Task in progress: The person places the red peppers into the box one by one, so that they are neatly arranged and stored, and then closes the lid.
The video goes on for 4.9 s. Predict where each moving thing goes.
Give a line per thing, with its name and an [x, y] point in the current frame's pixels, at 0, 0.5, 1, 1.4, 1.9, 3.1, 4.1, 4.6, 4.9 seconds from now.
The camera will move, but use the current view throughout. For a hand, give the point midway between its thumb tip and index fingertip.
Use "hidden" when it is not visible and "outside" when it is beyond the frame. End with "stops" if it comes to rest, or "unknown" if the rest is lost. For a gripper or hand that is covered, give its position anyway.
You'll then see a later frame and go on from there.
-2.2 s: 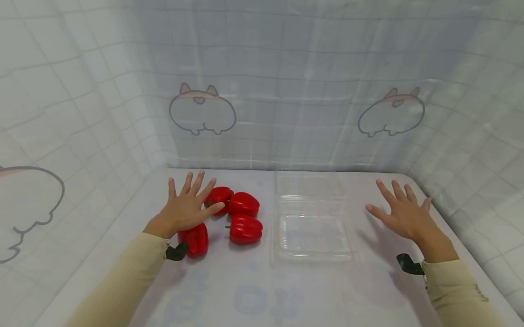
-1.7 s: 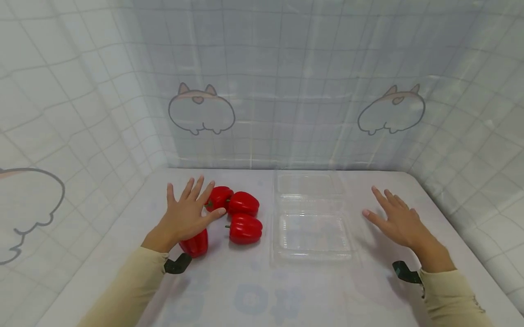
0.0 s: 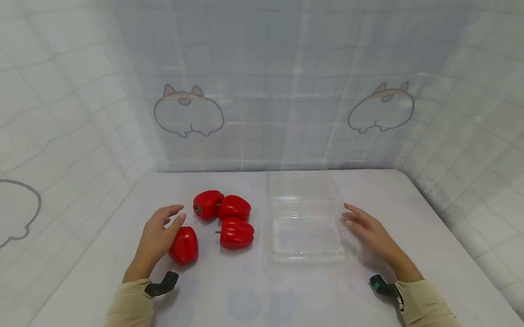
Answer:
red bell pepper: [183, 245] [183, 245] [183, 245] [183, 245] [182, 245] [183, 245] [181, 227] [199, 200] [212, 194]
left hand: [174, 212] [168, 216] [167, 224] [169, 231] [169, 239] [169, 239] [168, 222] [185, 192] [199, 185]

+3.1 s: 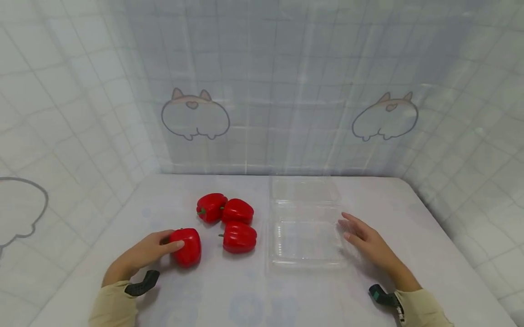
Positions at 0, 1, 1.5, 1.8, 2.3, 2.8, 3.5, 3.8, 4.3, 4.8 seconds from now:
red bell pepper: [186, 247] [185, 229] [204, 203] [217, 197] [236, 197] [253, 199] [275, 202] [280, 205] [289, 209] [301, 215]
left hand: [172, 241] [172, 223] [190, 194] [204, 188] [224, 188] [242, 191] [266, 196] [271, 197] [283, 205] [296, 213]

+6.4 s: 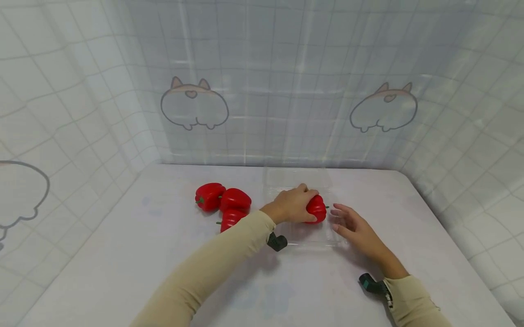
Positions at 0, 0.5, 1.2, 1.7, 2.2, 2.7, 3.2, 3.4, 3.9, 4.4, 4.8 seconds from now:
left hand: [311, 208] [313, 208] [316, 208] [313, 209] [312, 207] [310, 207] [310, 207] [310, 207] [306, 204] [287, 203] [253, 204]

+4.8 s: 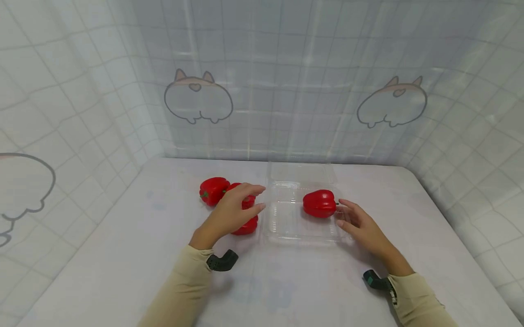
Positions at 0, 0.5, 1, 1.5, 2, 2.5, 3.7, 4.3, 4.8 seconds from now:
red bell pepper: [244, 223] [244, 223] [244, 223] [238, 221] [239, 224] [237, 226] [236, 216] [243, 212] [255, 199]
left hand: [257, 200] [232, 200] [226, 207] [227, 212] [225, 217] [227, 218] [228, 208] [237, 204] [250, 190]

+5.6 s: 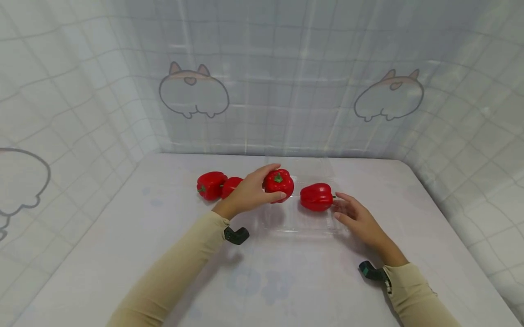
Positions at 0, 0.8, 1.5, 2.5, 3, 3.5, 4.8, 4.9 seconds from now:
red bell pepper: [278, 185] [285, 188] [286, 188] [287, 192] [289, 188] [288, 186] [285, 196] [285, 196]
left hand: [276, 181] [282, 188] [284, 189] [285, 191] [288, 186] [286, 182] [285, 196] [285, 197]

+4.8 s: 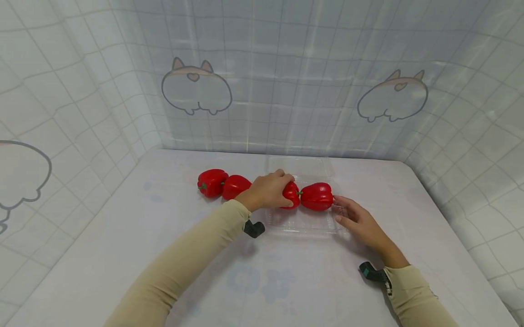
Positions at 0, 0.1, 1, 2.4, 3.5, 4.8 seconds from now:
left hand: [286, 195] [286, 196] [286, 195] [243, 172] [198, 169] [199, 184]

